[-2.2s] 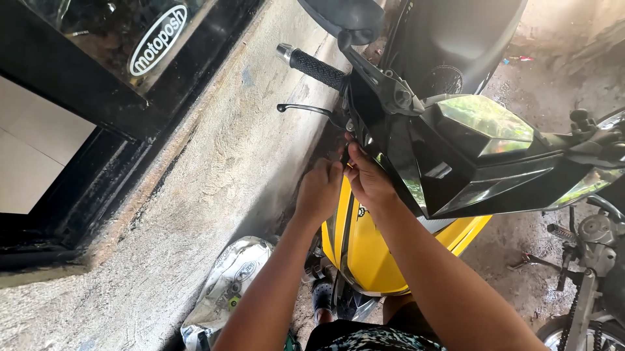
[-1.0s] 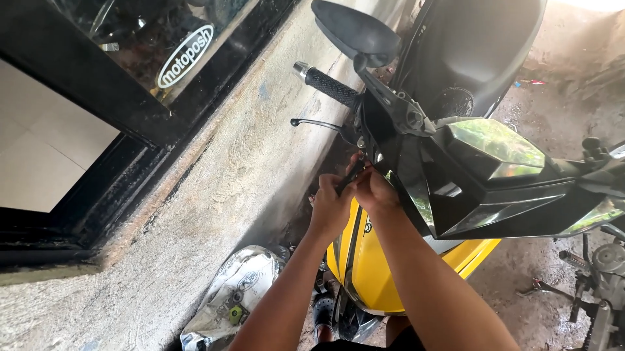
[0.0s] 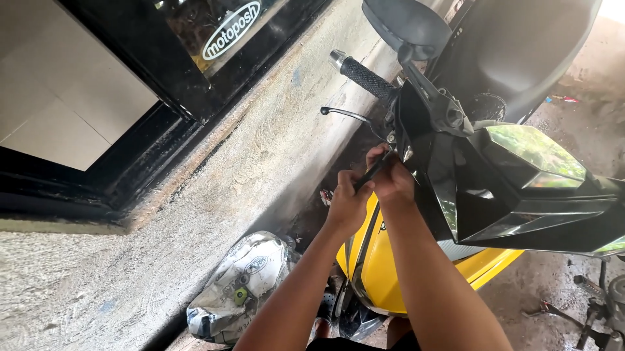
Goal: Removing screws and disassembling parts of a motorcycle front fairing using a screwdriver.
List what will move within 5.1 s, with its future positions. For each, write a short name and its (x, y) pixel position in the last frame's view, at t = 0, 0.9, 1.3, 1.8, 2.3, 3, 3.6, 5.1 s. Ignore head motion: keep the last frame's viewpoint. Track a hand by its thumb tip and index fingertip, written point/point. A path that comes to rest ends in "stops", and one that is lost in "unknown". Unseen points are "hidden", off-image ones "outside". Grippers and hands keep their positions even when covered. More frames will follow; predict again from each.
black-handled screwdriver: (371, 173) (340, 202) (323, 204) (327, 201) (326, 203) (327, 201) (356, 206) (346, 210)
left hand: (370, 183)/(356, 179) (335, 214)/(324, 209) (319, 220)/(309, 216) (323, 218)/(312, 215) (321, 220)/(312, 216) (322, 219)/(312, 215) (350, 222)/(337, 217) (341, 224)/(329, 218)
right hand: (395, 146)/(391, 145) (395, 148)/(390, 147) (360, 162)/(362, 159) (391, 144)/(388, 145) (393, 146)/(391, 146) (404, 147)/(399, 145) (398, 147)/(396, 145) (390, 154)/(389, 153)

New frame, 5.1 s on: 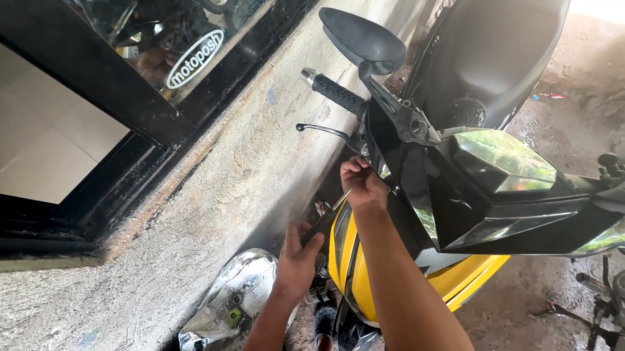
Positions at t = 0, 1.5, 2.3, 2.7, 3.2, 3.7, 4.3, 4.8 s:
black-handled screwdriver: (325, 219) (319, 218) (325, 216) (334, 217) (342, 224) (343, 229) (347, 239) (364, 256)
scooter handlebar with black fairing and speedometer: (491, 188) (491, 188) (491, 188) (480, 192) (474, 185) (477, 165) (484, 165) (477, 187)
left hand: (320, 234)/(310, 229) (313, 234)/(306, 228) (319, 228)/(312, 225) (327, 230)/(320, 225) (334, 239)/(327, 232) (337, 245)/(327, 236) (341, 255)/(330, 246) (358, 273)/(344, 259)
right hand: (370, 161)/(369, 160) (369, 162)/(368, 162) (531, 279)/(538, 274) (599, 213)/outside (596, 172)/(578, 161) (579, 163)/(558, 164) (571, 175)/(546, 171) (381, 252)/(363, 250)

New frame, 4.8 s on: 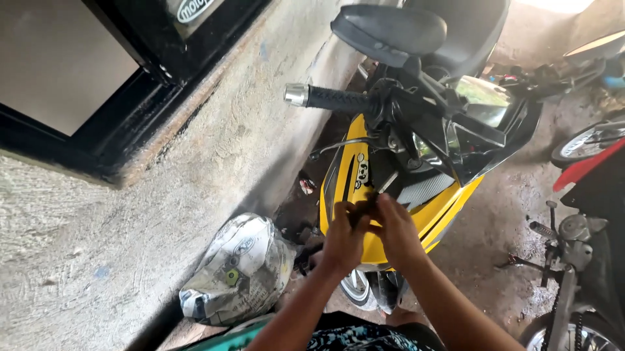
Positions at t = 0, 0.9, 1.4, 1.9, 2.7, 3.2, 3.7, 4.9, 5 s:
black-handled screwdriver: (370, 202) (402, 167) (408, 168) (406, 169) stops
left hand: (366, 216)/(352, 208) (380, 137)/(383, 153) (384, 140)/(382, 161) (387, 140)/(381, 152) (379, 133)/(378, 151) (380, 134)/(380, 150) (383, 136)/(381, 149) (376, 142)/(378, 151) (378, 140)/(380, 151)
right hand: (386, 196)/(368, 199) (408, 177)/(401, 171) (408, 175)/(400, 169) (404, 180)/(399, 174) (408, 182)/(401, 173) (408, 181)/(399, 176) (408, 182)/(400, 176) (405, 182)/(398, 180) (405, 183)/(397, 182)

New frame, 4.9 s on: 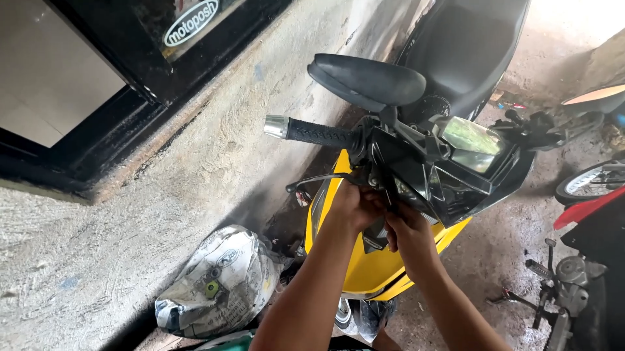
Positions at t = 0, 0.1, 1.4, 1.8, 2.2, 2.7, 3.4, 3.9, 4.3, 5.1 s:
black-handled screwdriver: (392, 203) (391, 205) (386, 202) (388, 204) (389, 210) (386, 207) (380, 206) (378, 205) (381, 206) (384, 205)
right hand: (389, 215)/(382, 211) (389, 216)/(382, 213) (387, 213)/(380, 211) (388, 216)/(381, 209) (387, 222)/(384, 203) (385, 218)/(381, 199) (380, 215)/(371, 203) (380, 213)/(371, 201) (381, 214)/(372, 203) (386, 218)/(381, 198)

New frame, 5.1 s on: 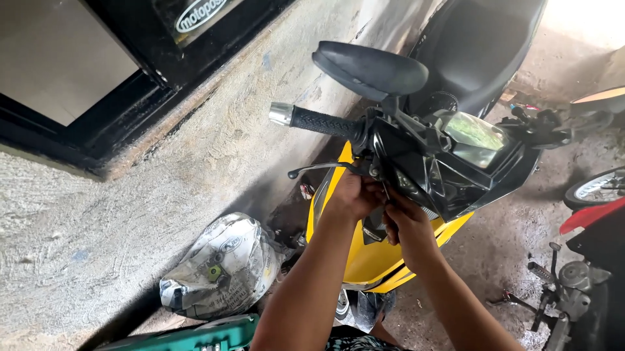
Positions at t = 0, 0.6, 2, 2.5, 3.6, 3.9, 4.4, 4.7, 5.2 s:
black-handled screwdriver: (388, 196) (391, 199) (392, 207) (384, 222) (569, 223) (609, 208) (555, 149) (551, 151) (545, 153)
scooter handlebar with black fairing and speedometer: (457, 161) (457, 161) (457, 161) (457, 161) (466, 164) (486, 167) (490, 130) (444, 151) (479, 148)
left hand: (365, 153)/(365, 169) (363, 177)/(363, 182) (367, 213)/(377, 212) (348, 198)/(374, 210) (436, 218)/(431, 226) (490, 208)/(484, 210) (499, 138)/(500, 132) (503, 140)/(506, 136) (516, 140)/(515, 133)
right hand: (389, 208)/(385, 189) (393, 209)/(389, 190) (375, 216)/(374, 207) (371, 229)/(376, 212) (551, 220)/(542, 214) (591, 204)/(583, 193) (551, 151)/(539, 130) (533, 142)/(518, 122) (543, 127)/(518, 128)

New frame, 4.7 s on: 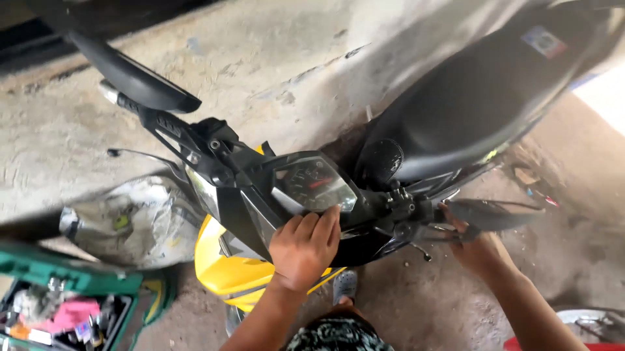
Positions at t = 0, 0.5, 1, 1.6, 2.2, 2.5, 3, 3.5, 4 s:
black-handled screwdriver: (439, 250) (434, 249) (430, 249) (406, 309) (407, 312) (401, 304) (415, 240) (387, 223) (360, 222)
scooter handlebar with black fairing and speedometer: (298, 198) (317, 209) (344, 186) (330, 170) (328, 173) (318, 173) (330, 168) stops
left hand: (332, 213)/(331, 210) (346, 220)/(341, 211) (312, 199)/(263, 208) (279, 186)/(237, 174) (297, 187)/(262, 196) (300, 190)/(271, 202) (474, 163)/(442, 179) (351, 218)/(347, 208) (342, 223)/(330, 213)
right hand: (446, 233)/(441, 205) (453, 221)/(427, 210) (439, 260)/(436, 259) (415, 334)/(407, 327) (418, 331)/(388, 314) (413, 321)/(382, 307) (420, 245)/(400, 247) (391, 224)/(375, 221) (365, 217)/(350, 220)

